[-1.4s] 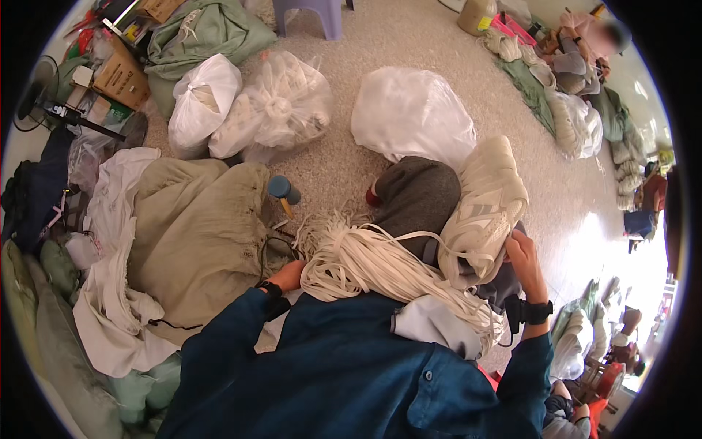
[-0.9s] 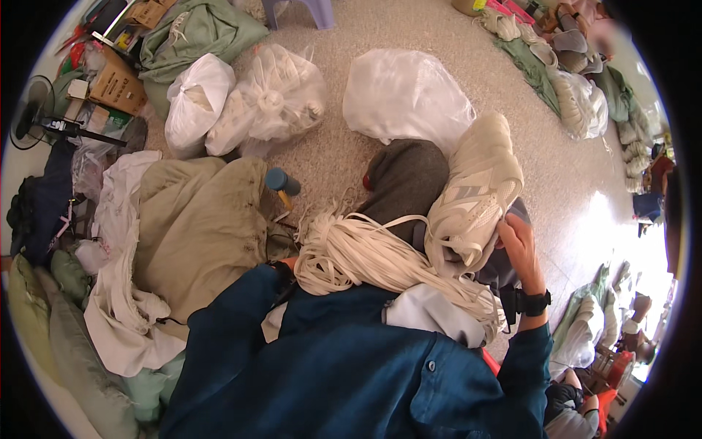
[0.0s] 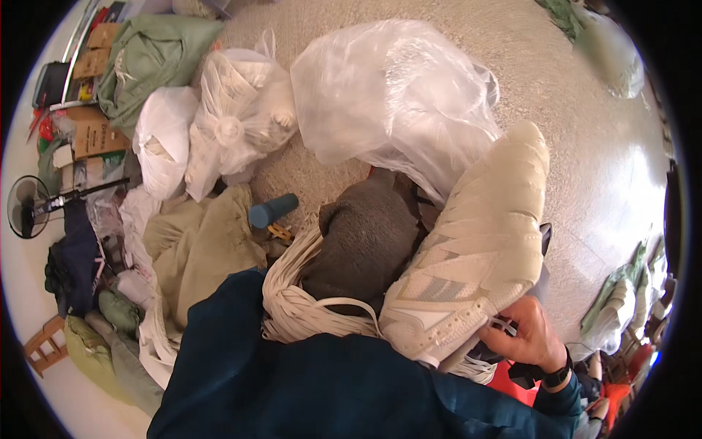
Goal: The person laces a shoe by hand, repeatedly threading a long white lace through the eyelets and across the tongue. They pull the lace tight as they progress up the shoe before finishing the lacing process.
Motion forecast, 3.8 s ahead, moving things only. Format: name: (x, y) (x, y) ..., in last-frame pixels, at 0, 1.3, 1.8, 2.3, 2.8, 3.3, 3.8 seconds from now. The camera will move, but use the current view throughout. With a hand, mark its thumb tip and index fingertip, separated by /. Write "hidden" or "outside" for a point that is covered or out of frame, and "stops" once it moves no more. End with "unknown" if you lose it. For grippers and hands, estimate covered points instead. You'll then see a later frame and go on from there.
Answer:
cream sneaker: (472, 250) (447, 280) (437, 277) (433, 257) (436, 298) (437, 285) (426, 271)
long white shoelace: (356, 304) (439, 282) (446, 278) (440, 254) (436, 290) (442, 308) (411, 260)
left hand: (300, 304)/(300, 290) (402, 301)/(410, 254) (387, 307)/(390, 248) (386, 259)/(383, 237) (380, 320)/(392, 307) (425, 309)/(426, 303) (302, 233)/(301, 227)
right hand: (483, 332)/(480, 320) (465, 282)/(454, 284) (451, 292)/(446, 286) (451, 272)/(451, 263) (440, 301)/(451, 294) (446, 313)/(452, 311) (446, 294)/(463, 282)

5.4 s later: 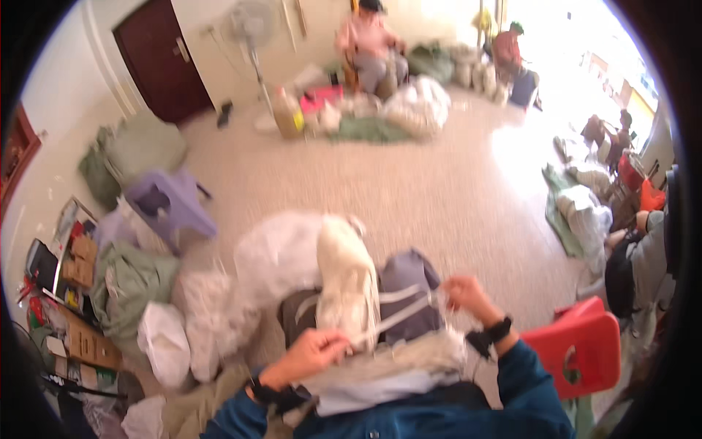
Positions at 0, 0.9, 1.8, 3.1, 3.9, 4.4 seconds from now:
long white shoelace: (404, 311) (393, 291) (405, 307) (400, 298) (365, 299) (360, 299)
left hand: (345, 348)/(350, 347) (363, 333)/(364, 337) (345, 338)/(351, 342) (368, 320)/(365, 315) (350, 306)/(349, 295) (347, 333)/(341, 331)
right hand: (446, 288)/(441, 290) (424, 297)/(415, 288) (473, 272)/(470, 282) (380, 325)/(378, 321) (378, 305)/(377, 307) (375, 301)/(376, 306)

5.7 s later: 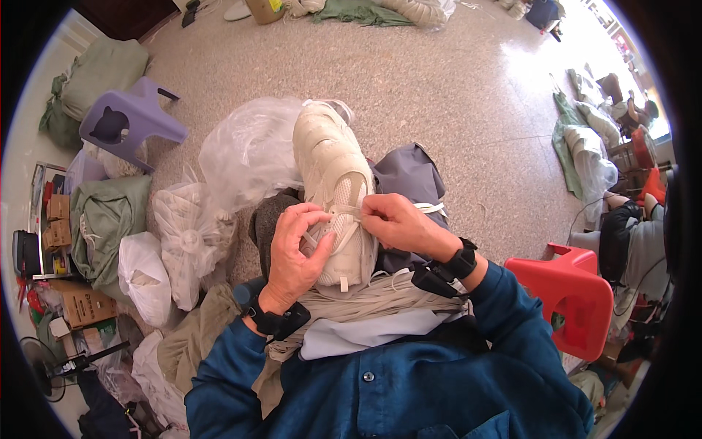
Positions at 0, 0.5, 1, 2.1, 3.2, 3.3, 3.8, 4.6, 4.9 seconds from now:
long white shoelace: (347, 215) (344, 220) (349, 218) (349, 219) (251, 205) (246, 209) (309, 225) (401, 186) (398, 189)
left hand: (328, 236)/(325, 218) (330, 235)/(326, 216) (331, 237)/(327, 221) (337, 221)/(338, 215) (48, 181)/(51, 173) (46, 194)/(48, 180) (277, 209)/(285, 196) (307, 216)/(310, 218) (301, 202)/(297, 201)
right hand: (364, 217)/(372, 225) (355, 221)/(356, 225) (366, 224)/(372, 219) (355, 235)/(358, 213) (360, 237)/(363, 212) (355, 229)/(359, 206) (343, 207)/(343, 202) (512, 134)/(502, 133) (499, 163)/(488, 164)

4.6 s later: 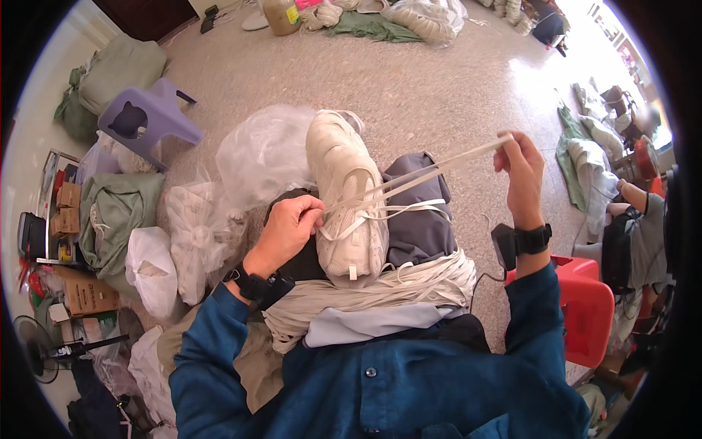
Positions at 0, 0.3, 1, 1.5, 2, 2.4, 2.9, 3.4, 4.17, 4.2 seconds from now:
long white shoelace: (406, 183) (403, 188) (393, 199) (397, 201) (396, 202) (396, 203) (395, 203) (398, 202) (411, 199) (411, 198)
left hand: (319, 209)/(321, 212) (314, 195)/(311, 195) (339, 202)/(340, 200) (340, 228)/(342, 197) (329, 212)/(335, 195) (333, 215)/(341, 195) (334, 220)/(339, 203) (331, 220)/(339, 204) (334, 212)/(337, 207) (334, 212)/(337, 207)
right hand: (507, 136)/(498, 136) (497, 166)/(487, 167) (478, 198)/(476, 191) (361, 251)/(354, 222) (356, 252)/(351, 231) (358, 243)/(350, 225) (361, 248)/(350, 227) (361, 248)/(348, 225) (347, 224)/(353, 218) (347, 223)/(354, 218)

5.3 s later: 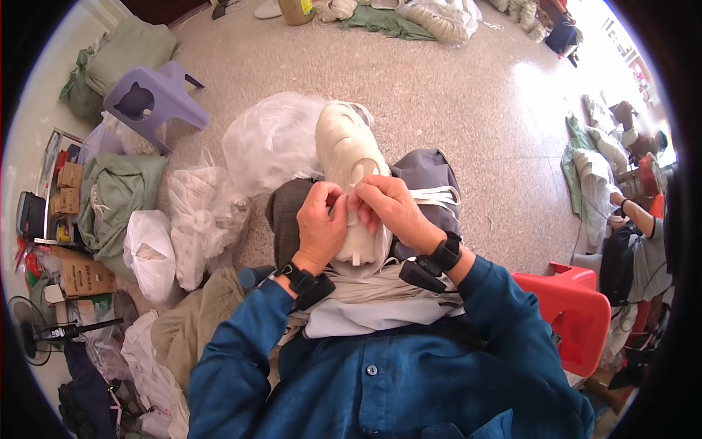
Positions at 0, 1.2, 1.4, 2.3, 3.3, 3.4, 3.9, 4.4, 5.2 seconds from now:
long white shoelace: (426, 195) (396, 191) (391, 190) (388, 202) (507, 231) (500, 238) (452, 238) (410, 209) (348, 202)
left hand: (345, 197)/(340, 195) (340, 238)/(344, 235) (304, 243)/(309, 236) (299, 243)/(304, 234) (376, 223)/(347, 192) (376, 226)/(346, 191) (418, 261)/(423, 241) (390, 261)/(391, 253) (377, 241)/(381, 242)
right hand: (361, 187)/(357, 209) (355, 219)/(353, 219) (349, 221)/(346, 220) (327, 248)/(322, 241) unknown

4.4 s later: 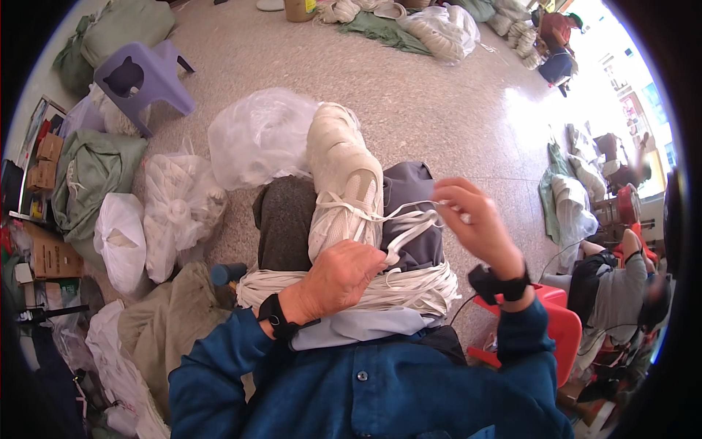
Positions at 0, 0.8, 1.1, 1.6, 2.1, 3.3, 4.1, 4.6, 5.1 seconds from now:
cream sneaker: (344, 181) (344, 181) (340, 187) (347, 187) (347, 187) (329, 182) (351, 183) stops
long white shoelace: (404, 219) (341, 207) (363, 214) (360, 215) (423, 260) (370, 246) (371, 233) (386, 267) (376, 257)
left hand: (379, 270)/(381, 261) (367, 249)/(370, 250) (383, 289)/(387, 303) (391, 313)/(383, 317) (385, 279)/(380, 274) (388, 282)/(378, 279) (362, 262)/(359, 271) (365, 297)/(367, 318) (366, 296)/(356, 296)
right hand: (442, 205)/(436, 198) (309, 161)/(316, 158) (359, 184)/(368, 188) (384, 204)/(374, 203) (481, 246)/(467, 256) (343, 186)/(345, 185) (384, 221)/(381, 218) (359, 174)/(368, 157) (378, 221)/(377, 213)

